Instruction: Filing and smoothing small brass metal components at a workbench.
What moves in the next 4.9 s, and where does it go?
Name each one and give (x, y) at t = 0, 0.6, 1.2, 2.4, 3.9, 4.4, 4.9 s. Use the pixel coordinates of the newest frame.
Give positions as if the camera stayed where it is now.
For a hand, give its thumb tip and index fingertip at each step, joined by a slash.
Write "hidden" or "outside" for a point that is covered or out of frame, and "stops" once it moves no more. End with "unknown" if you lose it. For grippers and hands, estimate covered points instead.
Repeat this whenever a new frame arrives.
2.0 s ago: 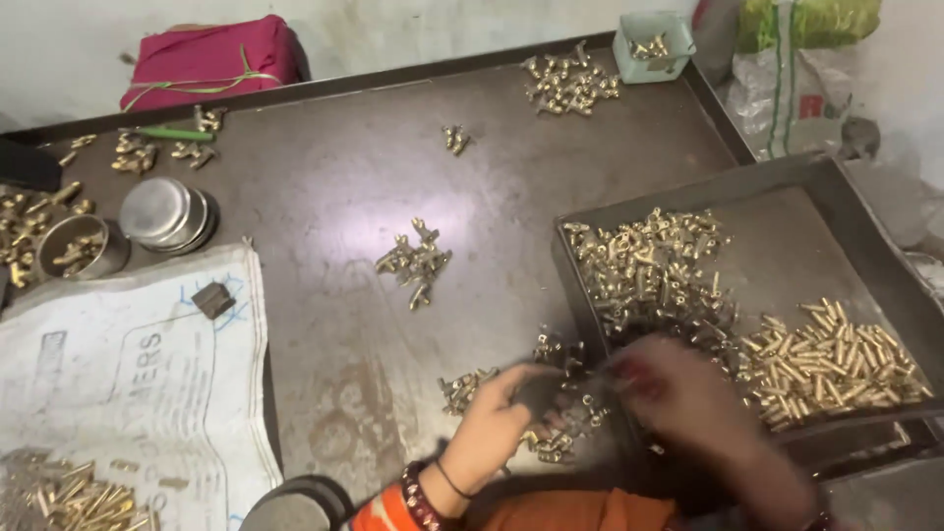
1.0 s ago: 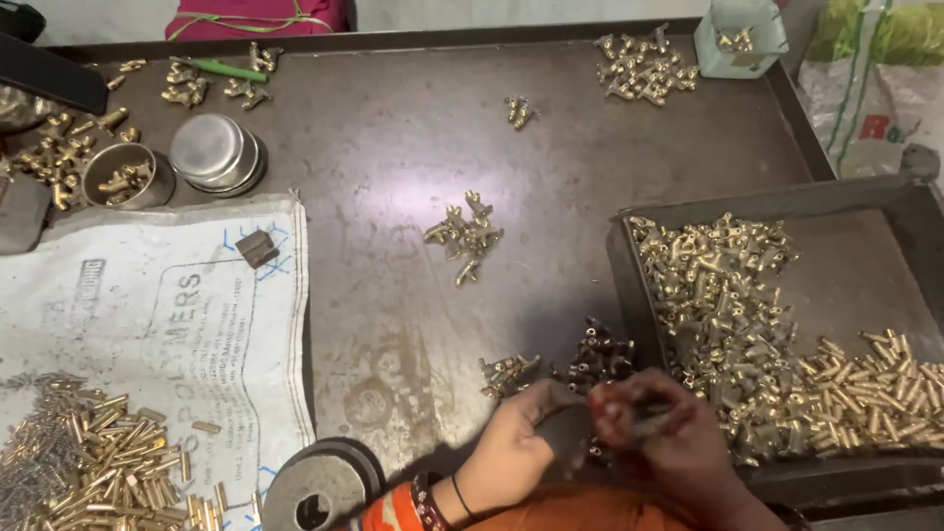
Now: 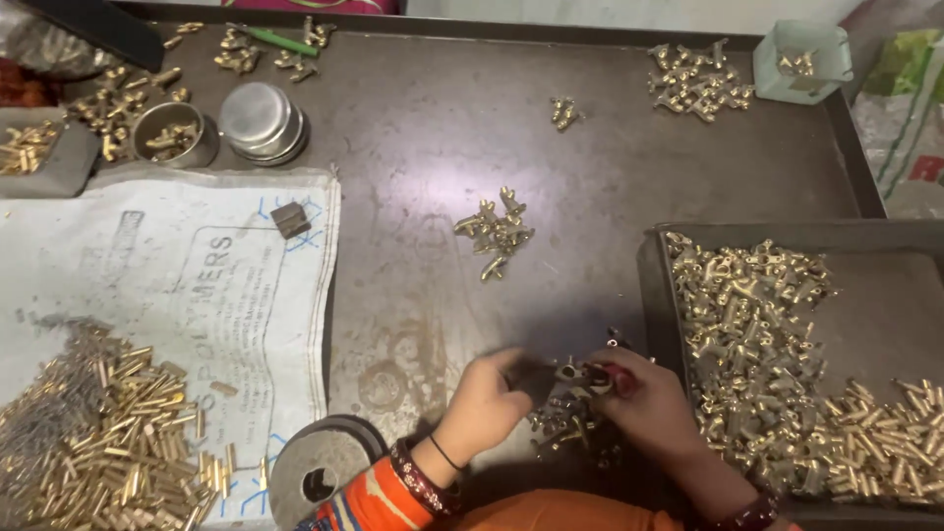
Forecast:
dark abrasive pad: (531, 382) (511, 341) (589, 344) (325, 333) (577, 423) (578, 417) (572, 401)
small brass component: (568, 373) (520, 323) hidden hidden hidden hidden hidden
left hand: (535, 384)/(548, 360) (495, 348)/(507, 322) (572, 350)/(582, 306) (328, 346)/(331, 318) (586, 422)/(608, 412) (581, 434)/(604, 420) (585, 393)/(607, 391)
right hand: (592, 397)/(590, 362) (605, 419)/(593, 371) (865, 382)/(880, 375) (661, 485)/(651, 463) (656, 469)/(673, 403) (625, 441)/(627, 416) (655, 404)/(654, 375)

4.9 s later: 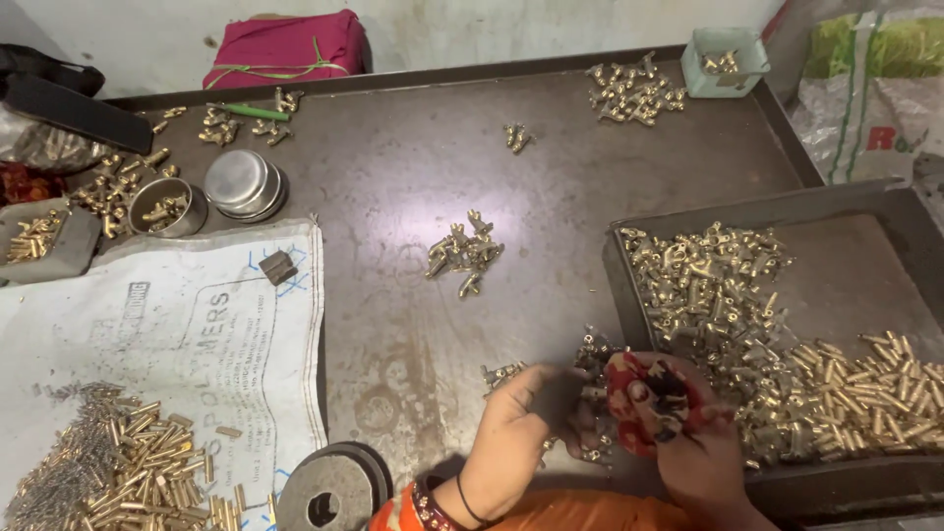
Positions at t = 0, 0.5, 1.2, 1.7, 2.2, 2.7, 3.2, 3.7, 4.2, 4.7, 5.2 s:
dark abrasive pad: (556, 397) (560, 423) (552, 410) (448, 380) (535, 416) (496, 302) (471, 237) (598, 410) (568, 428) (455, 366) (478, 366)
small brass component: hidden hidden hidden (469, 357) (552, 393) (504, 281) hidden hidden hidden hidden hidden
small brass component: hidden hidden hidden hidden hidden hidden hidden hidden hidden (478, 340) (503, 348)
left hand: (567, 388)/(589, 383) (564, 420)/(585, 418) (559, 403)/(563, 392) (452, 389)/(460, 357) (519, 433)/(529, 393) (477, 309)/(491, 279) (466, 249)/(467, 227) (599, 416)/(618, 389) (572, 433)/(595, 413) (470, 364)/(479, 353) (482, 366)/(490, 350)
right hand: (640, 391)/(636, 364) (608, 456)/(606, 416) (616, 384)/(608, 370) (545, 380)/(534, 370) (585, 410)/(562, 376) (638, 415)/(624, 373) (880, 337)/(880, 334) (764, 356)/(765, 333) (627, 437)/(626, 391) (576, 357)/(564, 348) (555, 376)/(541, 347)

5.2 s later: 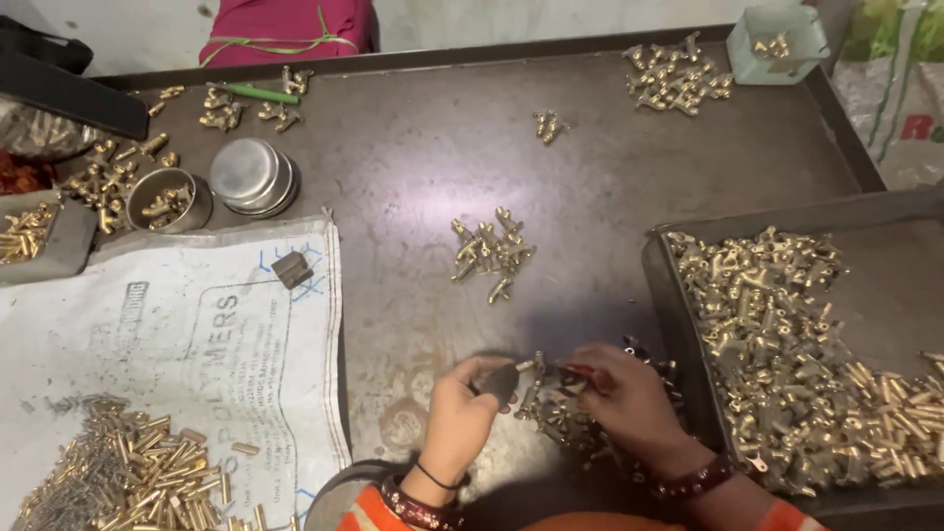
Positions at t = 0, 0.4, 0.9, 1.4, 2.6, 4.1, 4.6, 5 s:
dark abrasive pad: (500, 383) (515, 394) (531, 395) hidden (662, 499) (492, 427) (548, 457) (576, 375)
small brass component: (527, 364) (548, 383) (540, 372) hidden hidden hidden hidden hidden
small brass component: hidden hidden hidden hidden hidden (511, 402) (568, 421) (586, 364)
left hand: (504, 383)/(512, 366) (527, 387)/(531, 378) (541, 385)/(543, 368) (485, 216)/(484, 204) (667, 503)/(683, 490) (491, 436)/(500, 399) (538, 471)/(548, 428) (555, 385)/(587, 351)
right hand: (582, 395)/(567, 364) (606, 407)/(588, 373) (597, 410)/(577, 373) unknown

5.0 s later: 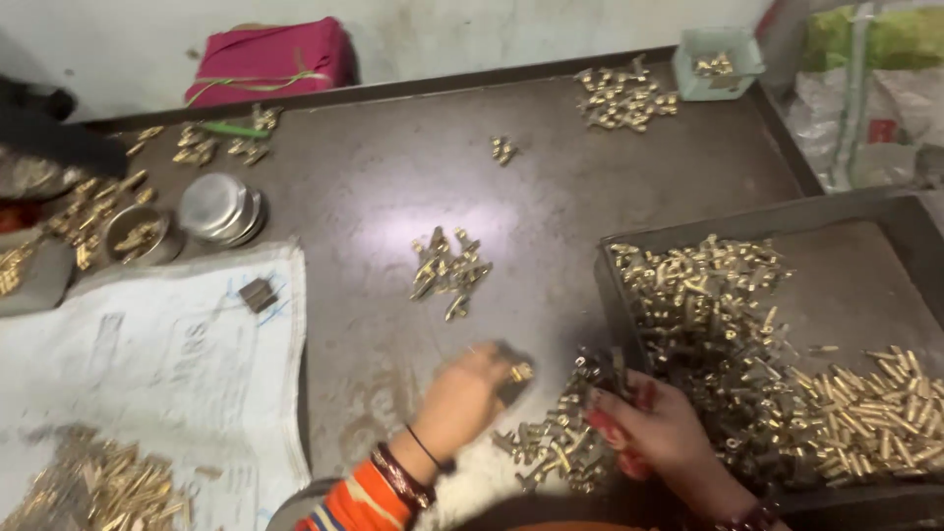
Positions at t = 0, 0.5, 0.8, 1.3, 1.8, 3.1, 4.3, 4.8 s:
dark abrasive pad: (512, 383) (495, 292) (573, 427) (578, 449) (525, 455) (477, 416) (571, 445) (551, 455)
left hand: (492, 395)/(521, 359) (490, 305)/(501, 277) (582, 421)/(595, 413) (576, 453)/(595, 427) (533, 444)/(547, 439) (472, 415)/(485, 372) (586, 443)/(593, 442) (557, 457)/(575, 444)
right hand: (600, 395)/(595, 402) (824, 335)/(820, 315) (805, 331)/(804, 320) (647, 442)/(626, 408) (573, 448)/(556, 422) (529, 420)/(519, 386) (608, 464)/(602, 430) (615, 459)/(606, 420)

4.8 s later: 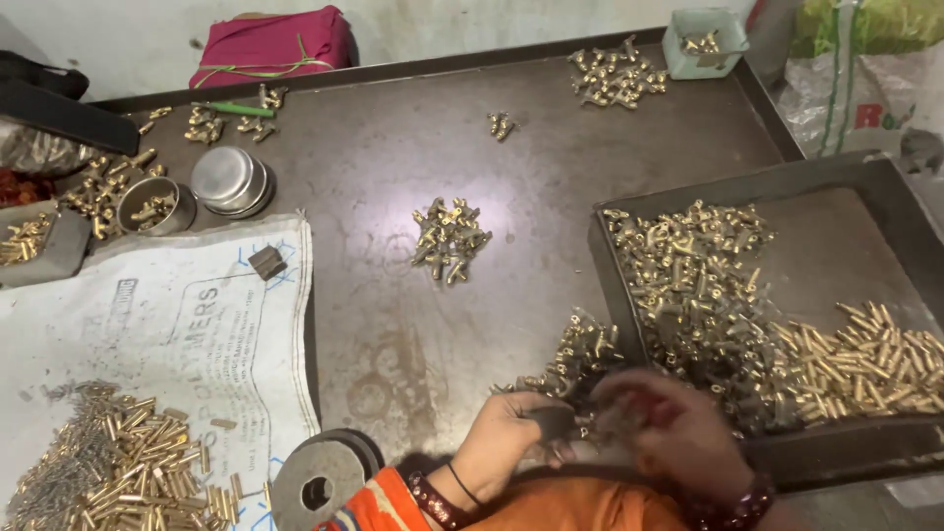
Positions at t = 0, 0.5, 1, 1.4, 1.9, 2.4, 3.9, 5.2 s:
dark abrasive pad: (552, 422) (537, 404) (492, 377) (525, 394) (524, 372) (490, 289) (585, 414) (538, 424)
small brass component: hidden hidden (518, 359) (554, 382) (532, 360) hidden hidden hidden
left hand: (557, 424)/(574, 412) (546, 397)/(555, 391) (496, 389)/(512, 354) (516, 407)/(533, 371) (510, 370)/(534, 342) (488, 308)/(504, 277) (575, 429)/(598, 398) (535, 431)/(544, 396)
right hand: (613, 426)/(605, 388) (602, 395)/(587, 374) (577, 377)/(576, 373) (610, 413)/(574, 380) (603, 398)/(582, 357) (841, 320)/(836, 315) (652, 395)/(647, 384) (568, 407)/(559, 406)

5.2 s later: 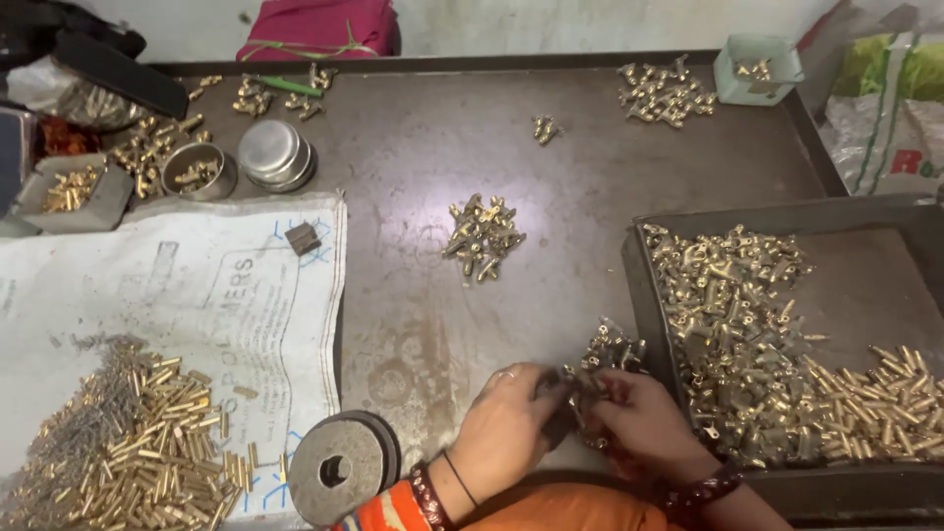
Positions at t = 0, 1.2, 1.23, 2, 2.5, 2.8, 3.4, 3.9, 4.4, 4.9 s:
dark abrasive pad: (558, 419) (635, 385) (635, 380) (598, 394) (529, 351) (517, 393) (587, 423) (580, 404) (605, 407) (626, 410)
small brass component: hidden hidden hidden hidden (558, 333) (543, 381) (606, 386) (599, 382) hidden hidden
left hand: (553, 425)/(567, 391) (638, 385)/(664, 366) (638, 380)/(660, 359) (611, 389)/(622, 392) (536, 343)/(545, 323) (524, 388)/(533, 369) (585, 418)/(599, 379) (559, 409)/(588, 358) (487, 217)/(485, 208) (624, 405)/(637, 392)
right hand: (586, 406)/(577, 405) (799, 331)/(801, 321) (782, 331)/(782, 320) (652, 415)/(641, 381) (604, 420)/(593, 406) (588, 446)/(588, 428) (614, 396)/(613, 403) (614, 388)/(610, 391) (716, 408)/(714, 388) (787, 303)/(801, 312)

